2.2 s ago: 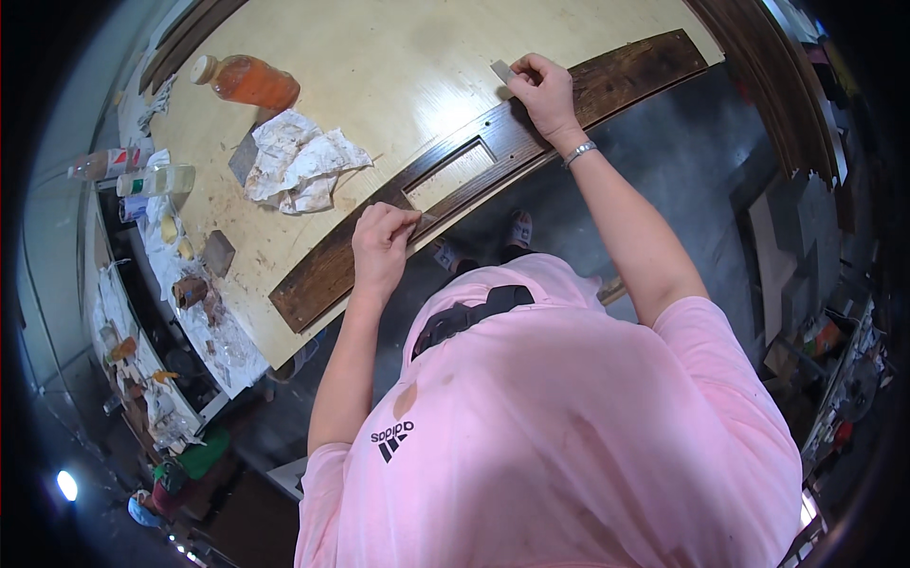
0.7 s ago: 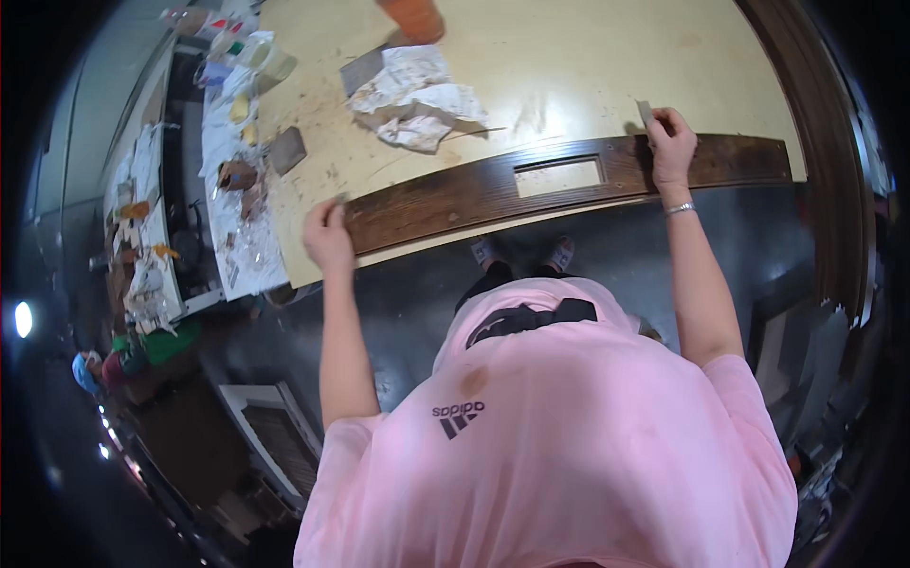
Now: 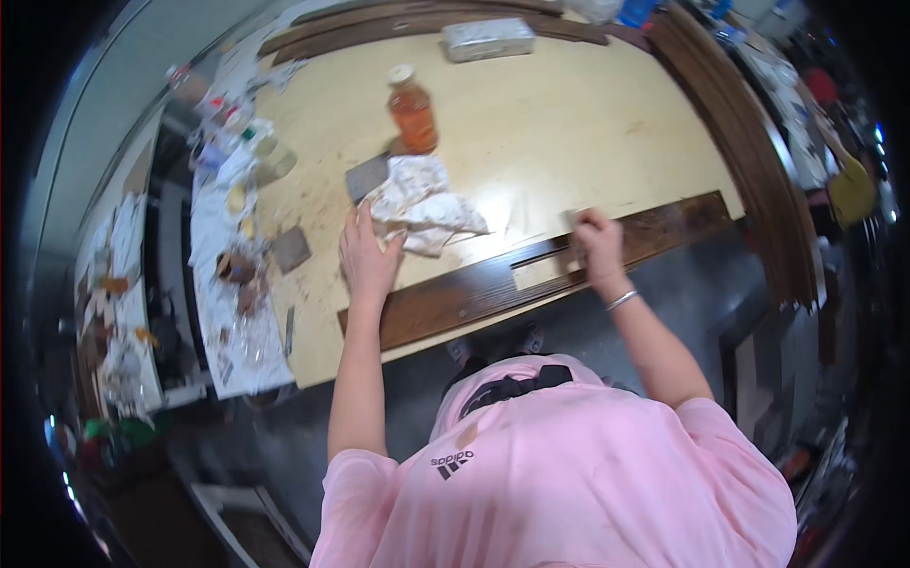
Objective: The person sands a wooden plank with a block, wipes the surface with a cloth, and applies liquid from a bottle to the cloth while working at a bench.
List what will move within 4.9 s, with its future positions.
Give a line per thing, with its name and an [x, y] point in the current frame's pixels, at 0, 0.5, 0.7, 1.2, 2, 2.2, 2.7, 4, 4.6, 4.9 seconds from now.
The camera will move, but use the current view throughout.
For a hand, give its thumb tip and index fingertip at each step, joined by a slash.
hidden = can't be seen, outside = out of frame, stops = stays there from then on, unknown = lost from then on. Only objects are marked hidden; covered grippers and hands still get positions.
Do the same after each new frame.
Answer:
stained white cloth: [424, 207] [491, 293] [408, 248] [441, 230] [573, 238] [648, 231] [631, 219] [666, 211] stops
small narrow sanding block: [573, 224] [554, 268] [546, 270] [359, 246] [322, 255] stops
left hand: [396, 240]/[375, 213] [455, 285]/[455, 264] [411, 265]/[402, 245] [368, 260]/[354, 244] [497, 277]/[495, 248] [491, 279]/[490, 250] [478, 281]/[472, 258] [494, 277]/[489, 254] [500, 275]/[493, 253] [500, 274]/[494, 252]
right hand: [576, 227]/[572, 228] [557, 272]/[549, 264] [546, 269]/[539, 260] [455, 260]/[458, 217] [550, 250]/[555, 238] [635, 231]/[639, 223] [622, 221]/[618, 215] [644, 214]/[645, 207] stops

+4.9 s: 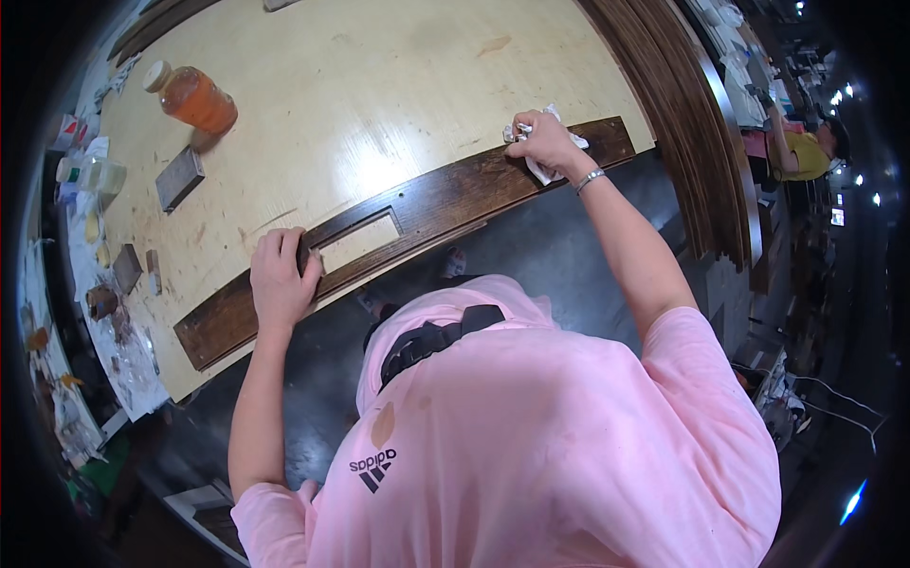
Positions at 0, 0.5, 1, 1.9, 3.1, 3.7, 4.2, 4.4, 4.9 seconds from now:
stained white cloth: [545, 143] [542, 143] [541, 144] [561, 162] [400, 203] [294, 207] [221, 238] [205, 223] [241, 188]
bottle of orange liquid: [193, 98] [193, 98] [193, 98] [193, 98] [193, 98] [193, 98] [195, 97] [213, 129] [309, 111]
left hand: [313, 255]/[300, 232] [312, 253]/[301, 232] [312, 254]/[300, 233] [315, 254]/[303, 233] [359, 224]/[359, 213] [292, 222]/[286, 197] [214, 242]/[214, 222] [198, 222]/[199, 204] [232, 193]/[235, 172]
right hand: [510, 148]/[518, 139] [509, 148]/[519, 139] [513, 150]/[518, 140] [530, 157]/[526, 143] [442, 148]/[416, 149] [315, 148]/[308, 123] [204, 124]/[210, 78] [244, 142]/[227, 101] [340, 114]/[308, 91]

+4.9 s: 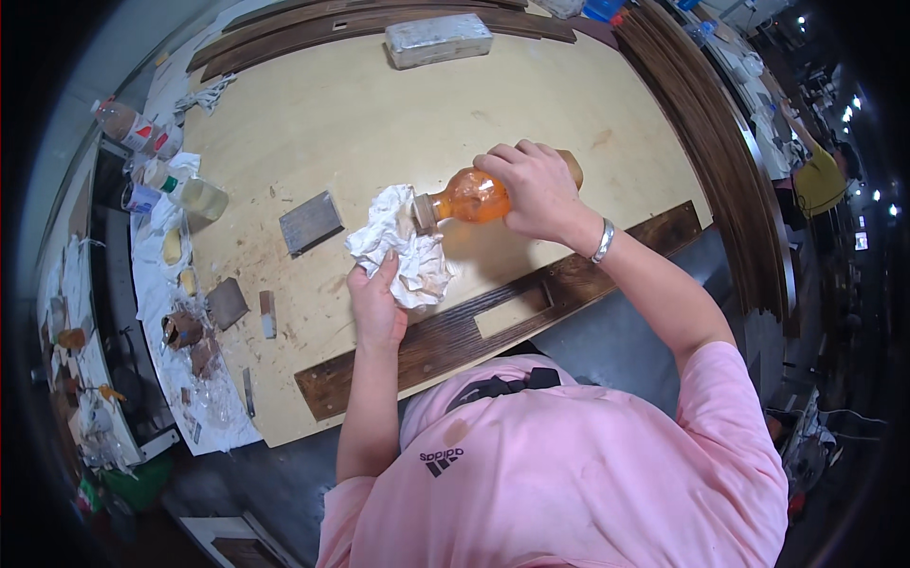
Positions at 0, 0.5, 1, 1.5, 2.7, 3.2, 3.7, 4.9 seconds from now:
dark wooden plank with rectangular slot: [509, 311] [509, 311] [509, 311] [509, 311] [509, 311] [509, 311] [509, 311] [489, 317]
stained white cloth: [400, 248] [369, 280] [400, 242] [631, 227] [679, 215] [667, 214] [584, 256] [281, 387]
bottle of orange liquid: [491, 192] [396, 133] [380, 137] stops
left hand: [392, 252]/[390, 231] [363, 288]/[357, 268] [408, 259]/[394, 235] [599, 256]/[635, 238] [666, 253]/[685, 221] [646, 256]/[675, 222] [553, 261]/[572, 249] [301, 406]/[285, 400]
right hand: [509, 197]/[482, 170] [400, 172]/[390, 115] [476, 276]/[467, 233] [516, 340]/[518, 283] [514, 324]/[505, 302] [495, 333]/[493, 288] [524, 317]/[518, 298] [579, 309]/[562, 279]

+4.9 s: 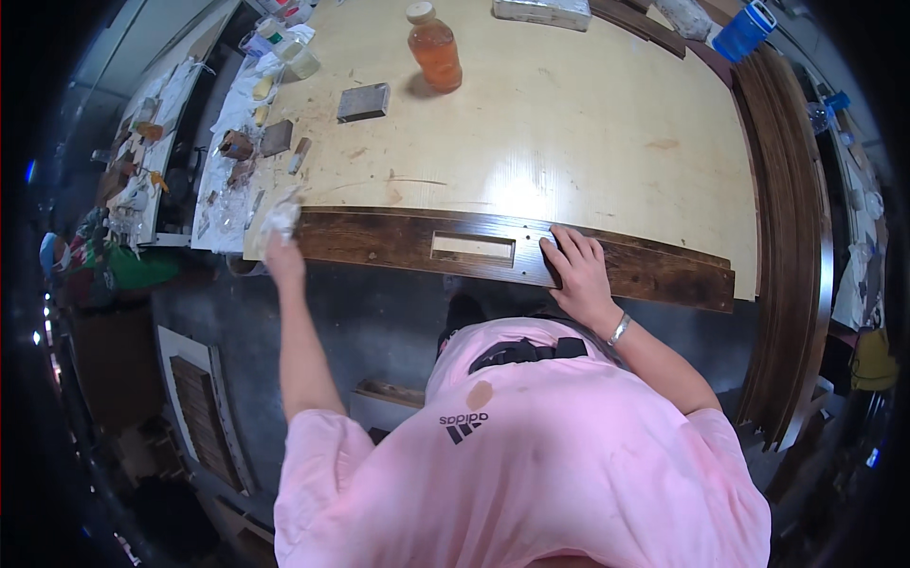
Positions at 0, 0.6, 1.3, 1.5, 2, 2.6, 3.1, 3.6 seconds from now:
dark wooden plank with rectangular slot: [473, 250] [497, 225] [494, 246] [483, 235] stops
stained white cloth: [282, 220] [338, 208] [388, 238] [378, 240] [388, 275] [389, 260] [397, 272] [390, 274]
small narrow sanding block: [299, 155] [299, 155] [299, 155] [299, 155] [304, 151] [303, 198] [290, 231] [281, 245]
left hand: [286, 242]/[279, 233] [335, 235]/[333, 222] [363, 248]/[360, 233] [363, 242]/[358, 220] [378, 269]/[382, 248] [383, 263]/[385, 241] [389, 260]/[387, 232] [384, 256]/[383, 227]
right hand: [560, 289]/[550, 243] [563, 269]/[559, 208] [563, 279]/[557, 220] [500, 231]/[502, 193] [313, 165]/[328, 159] [324, 182]/[321, 186] [321, 234]/[313, 224] [308, 229]/[305, 224]

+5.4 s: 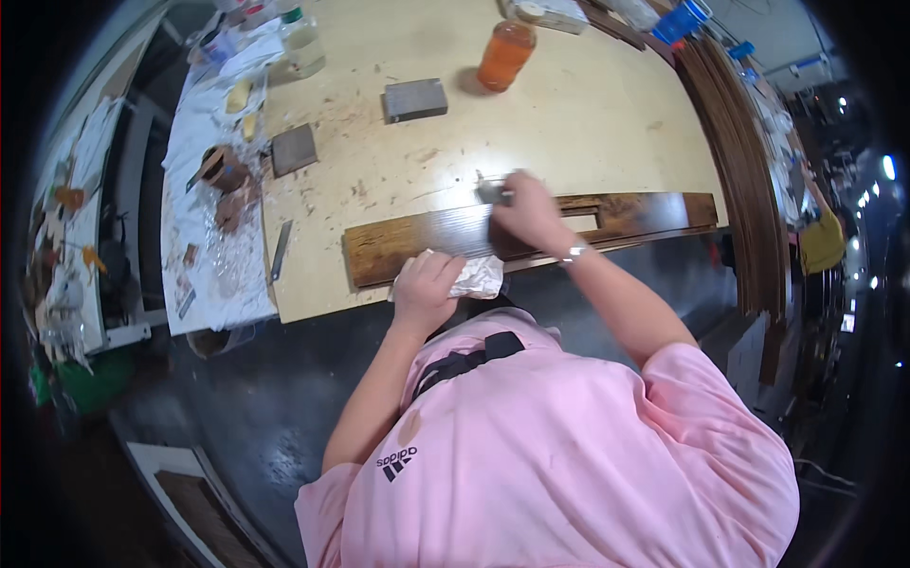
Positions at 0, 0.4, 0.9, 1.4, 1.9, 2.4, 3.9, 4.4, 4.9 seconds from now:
stained white cloth: [464, 275] [467, 278] [553, 238] [535, 247] [534, 244] [531, 246] [545, 241] [383, 216] [396, 209]
small narrow sanding block: [492, 192] [525, 194] [631, 188] [712, 198] [730, 206] [724, 232] [688, 236] [578, 242] [420, 263]
left hand: [456, 284]/[462, 263] [445, 283]/[453, 261] [550, 249]/[554, 202] [536, 263]/[544, 213] [536, 263]/[540, 212] [534, 262]/[537, 213] [547, 257]/[556, 210] [377, 226]/[375, 210] [392, 226]/[390, 210]
right hand: [477, 206]/[488, 196] [529, 213]/[535, 208] [610, 200]/[613, 194] [680, 204]/[683, 201] [711, 210]/[712, 207] [708, 237]/[709, 233] [660, 247]/[667, 242] [564, 259]/[572, 256] [410, 278]/[409, 267]

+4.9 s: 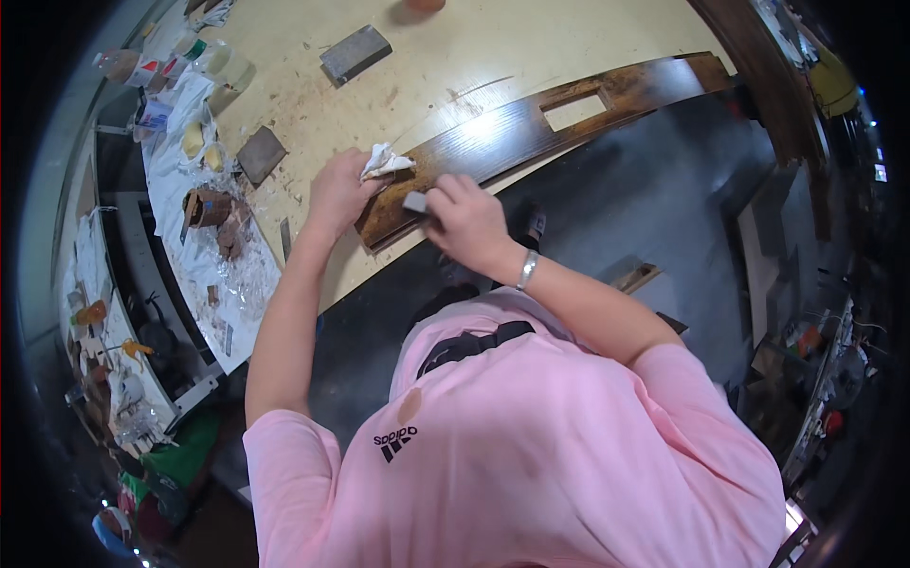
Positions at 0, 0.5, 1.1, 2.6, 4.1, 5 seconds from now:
dark wooden plank with rectangular slot: [573, 111] [571, 109] [529, 124] [543, 129] [527, 95] [630, 35]
stained white cloth: [384, 162] [376, 162] [349, 180] [311, 249] [514, 176] [629, 92]
small narrow sanding block: [417, 203] [441, 190] [685, 95] [658, 50] [499, 136] [618, 64]
left hand: [386, 180]/[379, 166] [382, 178]/[371, 168] [359, 189]/[349, 179] [313, 254]/[302, 241] [524, 160]/[519, 153] [631, 86]/[627, 77]
right hand: [421, 224]/[415, 212] [458, 208]/[459, 196] [679, 101]/[688, 99] [660, 54]/[659, 53] [602, 92]/[614, 85] [698, 94]/[708, 61]

